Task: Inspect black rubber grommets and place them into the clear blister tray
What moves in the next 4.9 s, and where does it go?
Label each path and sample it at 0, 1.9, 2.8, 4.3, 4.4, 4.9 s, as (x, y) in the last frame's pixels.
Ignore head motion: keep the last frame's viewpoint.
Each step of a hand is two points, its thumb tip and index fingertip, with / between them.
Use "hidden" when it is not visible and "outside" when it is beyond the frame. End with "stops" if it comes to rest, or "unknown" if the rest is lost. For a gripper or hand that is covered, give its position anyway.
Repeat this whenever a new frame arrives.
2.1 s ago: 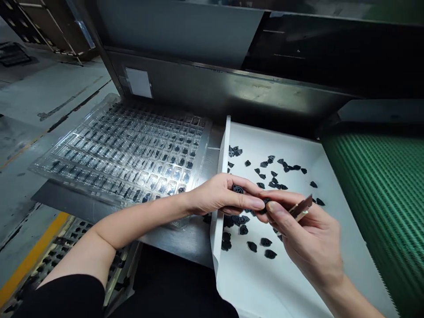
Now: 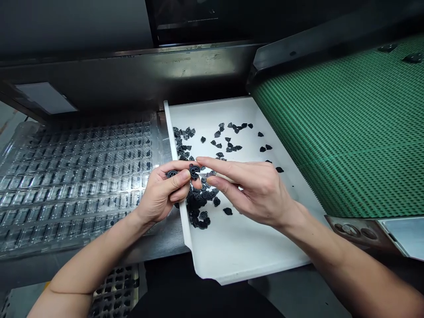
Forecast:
craft knife with pale handle: (213, 177) (226, 172) (223, 179) outside outside (394, 42)
black rubber grommet: (194, 172) (184, 184) (145, 198) hidden hidden hidden
handful of black rubber grommets: (172, 175) (163, 185) (130, 204) hidden hidden hidden
left hand: (191, 170)/(196, 166) (179, 184)/(196, 177) (144, 201)/(147, 190) (234, 193)/(239, 194) (233, 192)/(238, 193) (229, 188)/(234, 191)
right hand: (211, 179)/(201, 158) (216, 170)/(203, 159) (209, 177)/(201, 172) (363, 136)/(338, 112) (397, 61)/(384, 51) (358, 66)/(379, 61)

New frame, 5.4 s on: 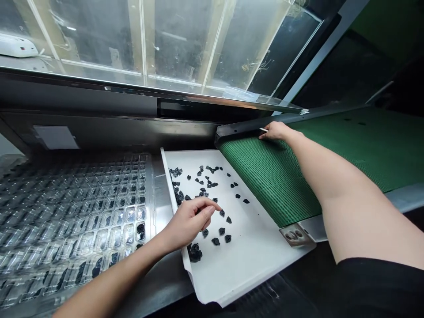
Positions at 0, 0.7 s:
craft knife with pale handle: (264, 130) (235, 158)
left hand: (215, 205)/(220, 212) (213, 200)/(212, 196)
right hand: (254, 134)/(262, 134) (218, 168)/(226, 166)

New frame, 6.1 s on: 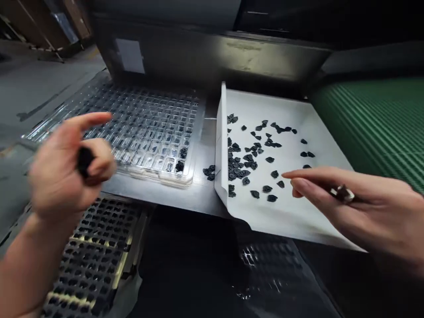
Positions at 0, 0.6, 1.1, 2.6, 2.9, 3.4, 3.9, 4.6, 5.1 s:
craft knife with pale handle: (342, 193) (284, 138) (318, 138) (268, 146) (263, 150) (259, 151) stops
handful of black rubber grommets: (85, 161) (242, 145) hidden hidden hidden hidden hidden hidden hidden
black rubber grommet: hidden hidden (271, 133) (247, 141) (246, 143) stops
left hand: (105, 109)/(139, 114) (279, 97)/(280, 121) (263, 137)/(265, 126) (248, 138)/(250, 138) (248, 140)/(250, 139) (247, 140)/(249, 141) (246, 140)/(249, 141) (247, 140)/(247, 143) (246, 140)/(244, 143)
right hand: (293, 179)/(288, 177) (255, 142)/(250, 137) (283, 130)/(275, 138) (265, 149)/(261, 128) (262, 152)/(257, 130) (260, 153)/(253, 134) (260, 153)/(252, 135) (263, 152)/(251, 137) (260, 154)/(251, 136)

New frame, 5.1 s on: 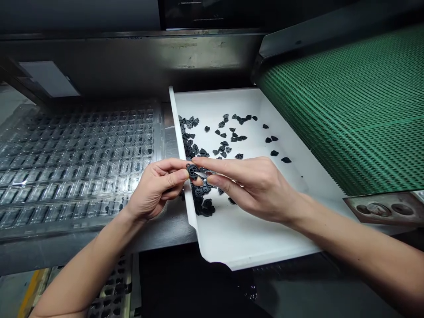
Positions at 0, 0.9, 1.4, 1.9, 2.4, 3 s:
craft knife with pale handle: (208, 177) (228, 169) (232, 165) (227, 177) (236, 162) (234, 177)
handful of black rubber grommets: hidden hidden hidden (174, 186) (155, 178) (122, 161)
black rubber grommet: (192, 172) (195, 175) (198, 180) (204, 184) (183, 173) (138, 159)
left hand: (192, 169)/(195, 168) (195, 175)/(199, 170) (199, 178)/(201, 173) (208, 190)/(208, 178) (183, 177)/(187, 164) (143, 161)/(144, 157)
right hand: (213, 177)/(197, 161) (210, 175)/(203, 152) (211, 167)/(210, 169) (212, 180)/(218, 190) (214, 170)/(222, 176) (212, 179)/(218, 187)

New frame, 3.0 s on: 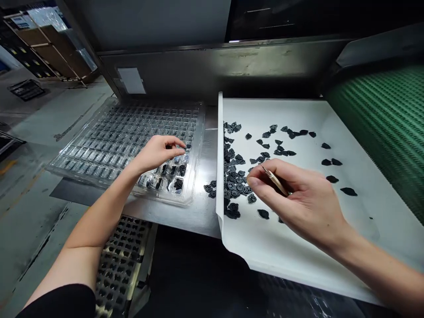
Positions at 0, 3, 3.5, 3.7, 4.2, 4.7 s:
craft knife with pale handle: (276, 181) hidden hidden hidden (229, 129) (244, 140)
handful of black rubber grommets: (170, 147) (203, 158) (202, 159) (203, 161) (203, 169) hidden
black rubber grommet: hidden hidden hidden hidden (213, 147) (224, 155)
left hand: (186, 150)/(186, 148) (196, 126)/(219, 142) (207, 133)/(221, 148) (211, 136)/(222, 150) (204, 135)/(221, 150) (225, 147)/(233, 148)

